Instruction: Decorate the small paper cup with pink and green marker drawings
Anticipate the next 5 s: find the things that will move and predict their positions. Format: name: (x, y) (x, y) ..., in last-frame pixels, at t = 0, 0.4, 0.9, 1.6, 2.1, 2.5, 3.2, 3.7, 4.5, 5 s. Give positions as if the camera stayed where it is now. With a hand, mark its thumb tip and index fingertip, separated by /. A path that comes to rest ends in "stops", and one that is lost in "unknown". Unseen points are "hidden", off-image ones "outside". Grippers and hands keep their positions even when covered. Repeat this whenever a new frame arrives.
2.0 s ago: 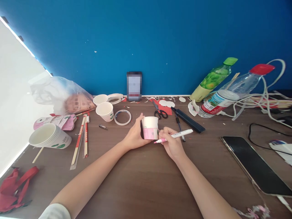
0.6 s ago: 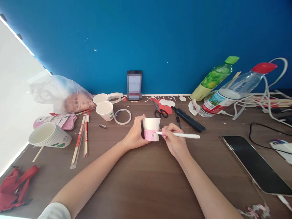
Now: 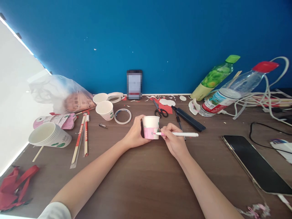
right hand: (160, 130)/(169, 135) (160, 131)/(168, 136) (158, 131)/(169, 137) (161, 128)/(165, 132) (160, 130)/(165, 133) (161, 130)/(165, 134) (159, 132)/(164, 136) (158, 134)/(163, 138) (161, 127)/(164, 131) (159, 129)/(165, 133)

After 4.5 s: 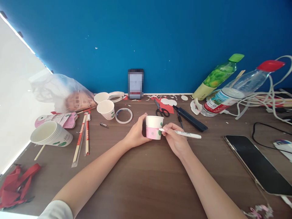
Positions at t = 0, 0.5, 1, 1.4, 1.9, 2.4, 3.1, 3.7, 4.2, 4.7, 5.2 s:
right hand: (162, 126)/(166, 131) (161, 128)/(167, 133) (160, 130)/(166, 134) (160, 132)/(166, 136) (164, 128)/(170, 133) (163, 126)/(168, 132) (164, 126)/(170, 132) (162, 128)/(168, 132) (162, 130)/(168, 134) (178, 118)/(168, 133) (164, 125)/(169, 136)

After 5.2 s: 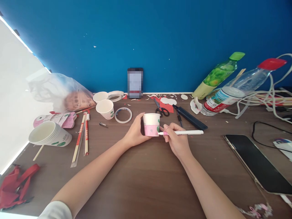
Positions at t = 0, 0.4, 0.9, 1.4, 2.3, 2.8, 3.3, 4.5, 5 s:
right hand: (164, 125)/(169, 136) (161, 126)/(169, 137) (162, 125)/(170, 136) (161, 127)/(167, 137) (161, 127)/(167, 137) (163, 127)/(164, 132) (163, 129)/(166, 130) (161, 127)/(164, 130) (161, 129)/(166, 132)

